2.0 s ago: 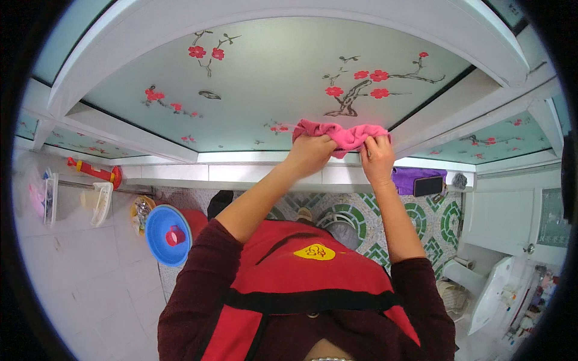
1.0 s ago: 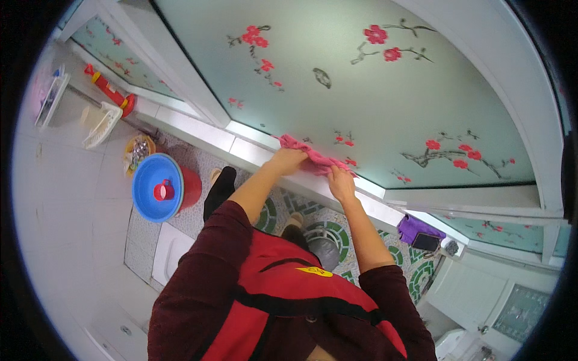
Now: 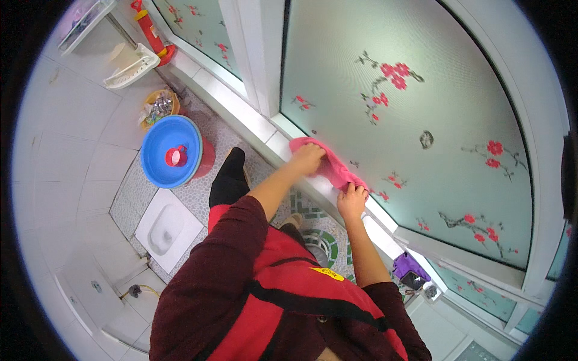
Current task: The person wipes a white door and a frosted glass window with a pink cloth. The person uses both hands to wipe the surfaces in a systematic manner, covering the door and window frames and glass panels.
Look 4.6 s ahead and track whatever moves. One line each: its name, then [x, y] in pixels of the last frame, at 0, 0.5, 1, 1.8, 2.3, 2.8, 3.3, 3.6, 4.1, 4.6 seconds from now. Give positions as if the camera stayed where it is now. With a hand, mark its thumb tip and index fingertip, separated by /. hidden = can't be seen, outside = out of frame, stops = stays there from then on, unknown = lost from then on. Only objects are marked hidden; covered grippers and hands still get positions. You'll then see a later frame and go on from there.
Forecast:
pink cloth: [332, 166] [310, 147] [386, 177] [369, 180] [417, 152] [330, 154] [324, 129] [327, 81] [305, 107] [301, 138]
left hand: [318, 162]/[322, 156] [297, 144]/[298, 136] [367, 172]/[368, 163] [360, 183]/[368, 178] [400, 144]/[415, 114] [323, 156]/[331, 147] [316, 124]/[322, 114] [311, 75]/[311, 59] [295, 112]/[296, 99] [292, 141]/[295, 133]
right hand: [342, 195]/[351, 185] [321, 176]/[330, 160] [393, 203]/[407, 188] [370, 196]/[375, 182] [436, 189]/[448, 154] [333, 173]/[335, 157] [331, 139]/[338, 117] [342, 99]/[356, 67] [301, 132]/[308, 110] [308, 153]/[306, 137]

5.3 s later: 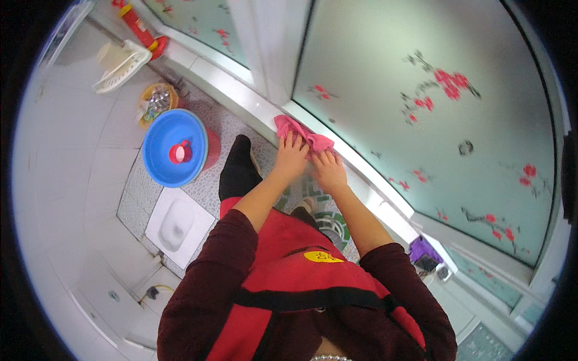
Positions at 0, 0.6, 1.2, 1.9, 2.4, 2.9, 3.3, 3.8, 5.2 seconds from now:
pink cloth: [307, 137] [379, 202] [357, 189] [391, 203] [375, 199] [377, 204] [388, 216] [367, 200] [410, 216]
left hand: [305, 160]/[308, 141] [368, 225]/[380, 211] [340, 205]/[351, 191] [374, 209]/[382, 205] [353, 210]/[363, 206] [352, 219]/[370, 211] [364, 226]/[380, 219] [357, 199]/[364, 194] [405, 210]/[410, 201]
right hand: [315, 172]/[314, 154] [379, 226]/[386, 216] [352, 209]/[364, 198] [390, 217]/[397, 211] [379, 214]/[384, 207] [367, 215]/[382, 212] [387, 223]/[399, 228] [371, 209]/[376, 208] [412, 221]/[419, 224]

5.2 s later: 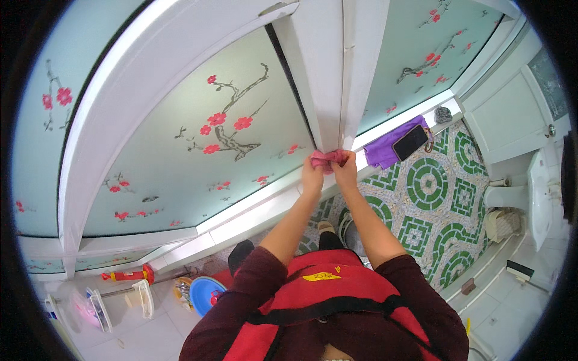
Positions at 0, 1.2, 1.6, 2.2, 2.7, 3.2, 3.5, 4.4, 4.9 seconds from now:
pink cloth: [328, 161] [319, 86] [312, 43] [127, 130] [95, 203] [95, 190] [113, 120] hidden hidden
left hand: [319, 165]/[314, 154] [317, 95]/[294, 67] [309, 81]/[275, 43] [159, 162]/[139, 149] [129, 209]/[122, 200] [124, 215]/[103, 205] [140, 191]/[106, 169] unknown
right hand: [332, 161]/[340, 152] [327, 101]/[340, 70] [333, 66]/[343, 20] [123, 136]/[69, 132] [82, 212]/[62, 224] [93, 192]/[62, 200] [131, 84]/[78, 61] unknown

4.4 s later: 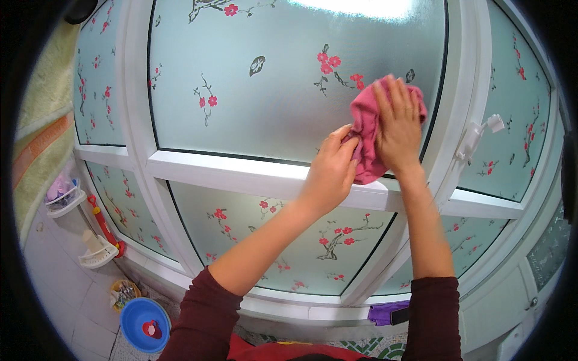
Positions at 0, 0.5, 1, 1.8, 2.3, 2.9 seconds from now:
pink cloth: [379, 125] [329, 97] [256, 70] [199, 74] outside [420, 83]
left hand: [353, 160]/[355, 134] [305, 126]/[307, 104] [262, 106]/[247, 65] [198, 120]/[194, 83] [175, 22]/outside unknown
right hand: [378, 111]/[379, 80] [331, 79]/[329, 45] [248, 60]/[238, 31] [188, 75]/[180, 63] outside [432, 65]/[443, 43]

